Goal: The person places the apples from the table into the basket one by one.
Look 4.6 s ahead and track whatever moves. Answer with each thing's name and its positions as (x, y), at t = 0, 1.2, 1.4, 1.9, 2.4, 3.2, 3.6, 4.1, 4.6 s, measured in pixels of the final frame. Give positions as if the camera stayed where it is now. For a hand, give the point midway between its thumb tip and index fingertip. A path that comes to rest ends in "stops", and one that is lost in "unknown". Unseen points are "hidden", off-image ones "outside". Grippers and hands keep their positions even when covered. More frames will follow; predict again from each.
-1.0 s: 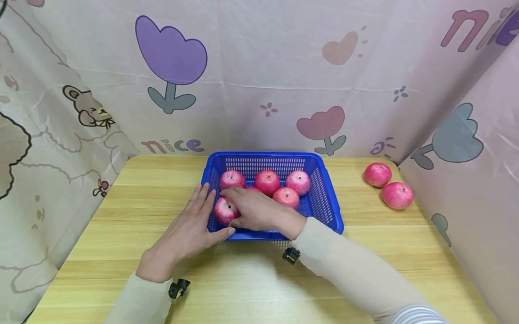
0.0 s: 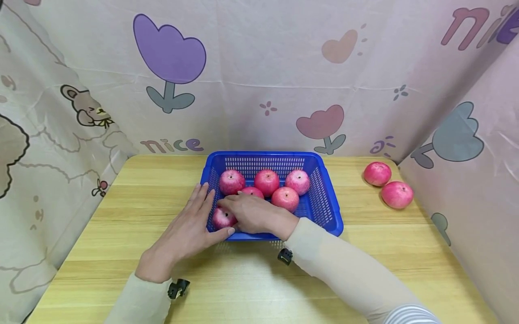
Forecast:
right hand: (217, 219) (218, 219) (218, 220) (218, 219) (225, 207) (295, 186) (328, 177) (368, 174) (392, 180)

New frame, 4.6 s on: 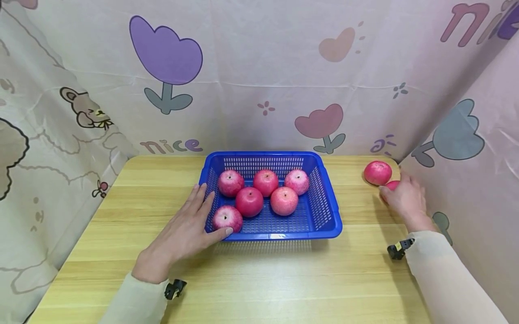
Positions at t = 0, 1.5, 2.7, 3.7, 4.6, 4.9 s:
pink-red apple: (397, 193) (386, 199) (382, 190) (300, 184) (269, 215) (268, 216)
right hand: (392, 180) (380, 193) (376, 182) (294, 180) (257, 214) (257, 216)

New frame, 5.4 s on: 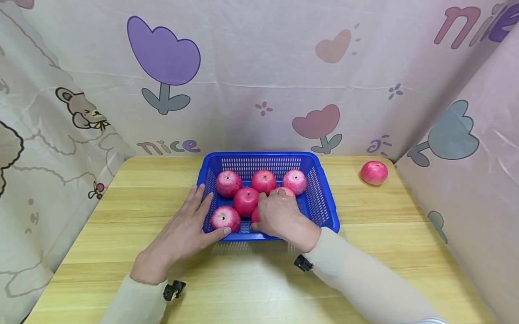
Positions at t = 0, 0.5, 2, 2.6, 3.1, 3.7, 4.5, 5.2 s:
right hand: (253, 217) (256, 218) (258, 221) (267, 210) (294, 188) (320, 181) (342, 176) (354, 173)

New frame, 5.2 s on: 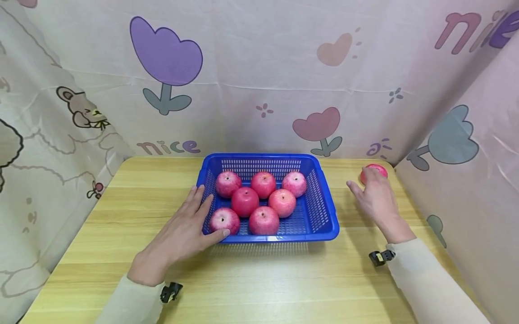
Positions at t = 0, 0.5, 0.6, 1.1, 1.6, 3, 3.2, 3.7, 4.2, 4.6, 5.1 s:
pink-red apple: (374, 176) (372, 175) (373, 175) (373, 175) (372, 175) (368, 184) (368, 184) (366, 182) (348, 178) (319, 191) (304, 206)
right hand: (354, 175) (367, 172) (368, 171) (369, 168) (368, 168) (363, 181) (363, 181) (359, 177) (339, 174) (310, 188) (292, 204)

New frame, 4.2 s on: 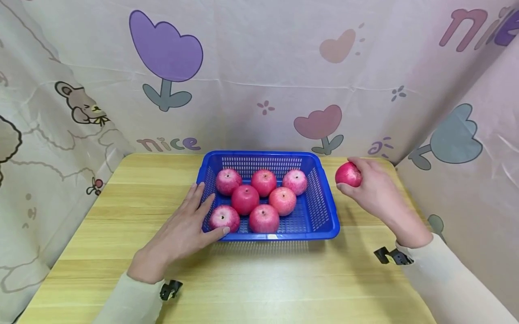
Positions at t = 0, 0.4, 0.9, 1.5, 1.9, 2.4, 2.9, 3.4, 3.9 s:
pink-red apple: (349, 176) (320, 190) (305, 205) (301, 215) (301, 216) stops
right hand: (341, 173) (311, 186) (293, 203) (289, 215) (288, 216) (289, 220) (292, 222) (293, 222) (294, 214)

